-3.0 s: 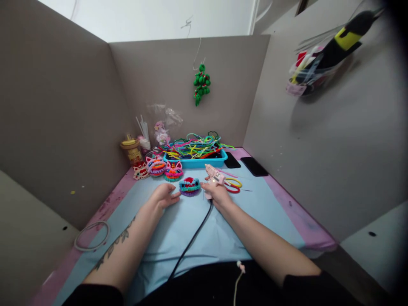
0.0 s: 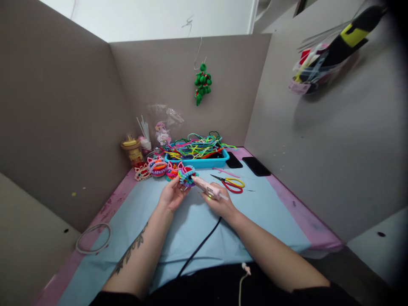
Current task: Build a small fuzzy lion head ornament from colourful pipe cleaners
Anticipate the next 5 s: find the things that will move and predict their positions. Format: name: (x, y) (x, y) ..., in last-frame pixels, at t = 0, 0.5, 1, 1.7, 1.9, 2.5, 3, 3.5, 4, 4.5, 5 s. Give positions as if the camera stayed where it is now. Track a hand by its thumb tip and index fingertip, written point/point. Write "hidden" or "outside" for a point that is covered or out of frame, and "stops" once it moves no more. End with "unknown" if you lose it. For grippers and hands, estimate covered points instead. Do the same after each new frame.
teal and purple pipe-cleaner lion head: (187, 176) (187, 176) (187, 176) (186, 176) (186, 176) (186, 176) (186, 176) (178, 171) (154, 166) (167, 168) (177, 173)
pink hot glue gun: (207, 187) (205, 187) (205, 187) (205, 188) (205, 187) (205, 187) (206, 186) (218, 176) (182, 206) (186, 211) (186, 211)
left hand: (181, 177)/(184, 175) (180, 177)/(183, 174) (181, 177)/(184, 175) (180, 177)/(183, 174) (180, 177)/(184, 174) (181, 177)/(183, 174) (181, 177)/(183, 174) (169, 173)/(170, 170) (145, 170)/(146, 168) (158, 171)/(160, 169) (167, 172)/(171, 171)
right hand: (204, 193)/(204, 195) (205, 193)/(208, 196) (205, 193)/(204, 194) (205, 193)/(203, 195) (205, 194)/(204, 196) (206, 193)/(205, 195) (206, 193)/(206, 194) (212, 182)/(209, 178) (188, 217)/(186, 196) (206, 197)/(207, 197) (214, 185)/(213, 189)

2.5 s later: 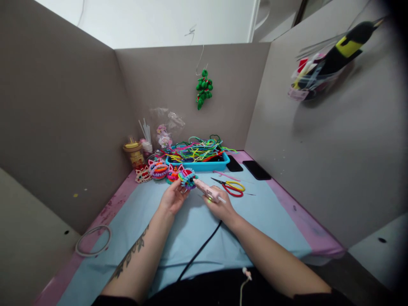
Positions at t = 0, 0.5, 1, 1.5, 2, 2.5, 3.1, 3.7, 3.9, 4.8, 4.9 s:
teal and purple pipe-cleaner lion head: (187, 178) (187, 178) (179, 174) (155, 168) (169, 170) (179, 175) (198, 187) stops
pink hot glue gun: (207, 190) (207, 189) (219, 179) (184, 209) (188, 214) stops
left hand: (182, 180)/(184, 177) (182, 179)/(184, 177) (170, 175)/(172, 173) (147, 173)/(147, 170) (159, 173)/(161, 171) (168, 175)/(172, 174) (187, 183)/(193, 181) stops
right hand: (206, 196)/(205, 198) (207, 196)/(206, 197) (213, 185)/(209, 181) (188, 220)/(187, 199) (207, 200)/(208, 200) (214, 188)/(214, 192) (209, 180)/(207, 182) (207, 181)/(206, 184) stops

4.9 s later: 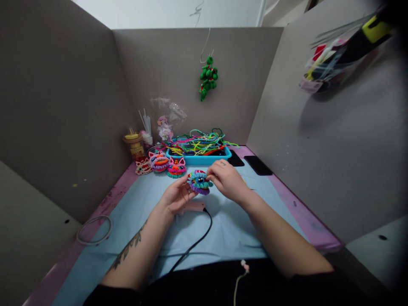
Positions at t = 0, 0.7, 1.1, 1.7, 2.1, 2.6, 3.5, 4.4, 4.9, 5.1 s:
teal and purple pipe-cleaner lion head: (200, 182) (199, 181) (199, 182) (199, 181) (198, 180) (196, 177) hidden (201, 173) (200, 178) (200, 178)
thin metal needle: hidden hidden hidden (210, 177) (222, 171) (216, 191) hidden hidden hidden hidden
right hand: (208, 175)/(208, 178) (209, 175)/(210, 177) (210, 175)/(210, 178) (213, 174)/(214, 176) (226, 168)/(227, 172) (221, 188)/(219, 190) (214, 179)/(214, 181) (217, 170)/(220, 173) (215, 170)/(218, 171) (212, 169)/(215, 172)

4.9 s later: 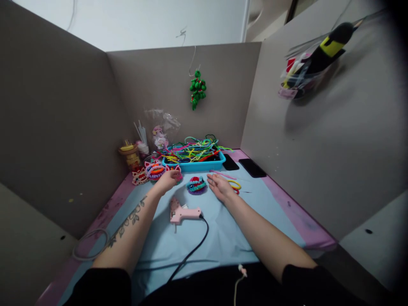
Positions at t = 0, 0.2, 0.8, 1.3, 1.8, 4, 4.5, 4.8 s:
left hand: (180, 183)/(183, 174) (183, 190)/(185, 181) (188, 192)/(191, 178) (185, 190)/(189, 175) (185, 191)/(188, 173) (158, 155)/(156, 155) unknown
right hand: (210, 176)/(213, 177) (206, 175)/(210, 178) (206, 175)/(208, 179) (204, 178)/(207, 181) (203, 179)/(207, 180) (221, 166)/(221, 174) stops

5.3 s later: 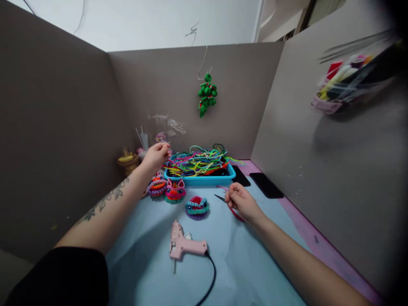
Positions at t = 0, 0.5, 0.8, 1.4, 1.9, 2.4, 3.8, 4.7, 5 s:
left hand: (170, 148)/(169, 149) (193, 197)/(192, 200) (198, 209)/(194, 205) (201, 215)/(203, 211) (205, 216)/(207, 216) (202, 211)/(202, 209) stops
right hand: (228, 189)/(231, 192) (212, 201)/(211, 200) (211, 207)/(211, 205) (215, 216)/(209, 213) (208, 218)/(201, 216) (209, 212)/(206, 213) (206, 214)/(205, 217) stops

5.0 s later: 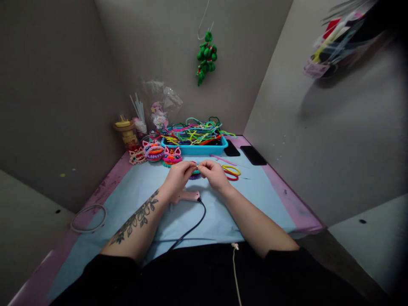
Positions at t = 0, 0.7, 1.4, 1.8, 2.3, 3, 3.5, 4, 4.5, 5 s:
left hand: (195, 168)/(197, 167) (194, 167)/(196, 168) (193, 167)/(196, 168) (193, 167)/(197, 166) (193, 168)/(197, 167) (192, 171)/(196, 169) (195, 172)/(196, 177) (197, 170)/(196, 174) (195, 172)/(194, 177) (195, 170)/(197, 174)

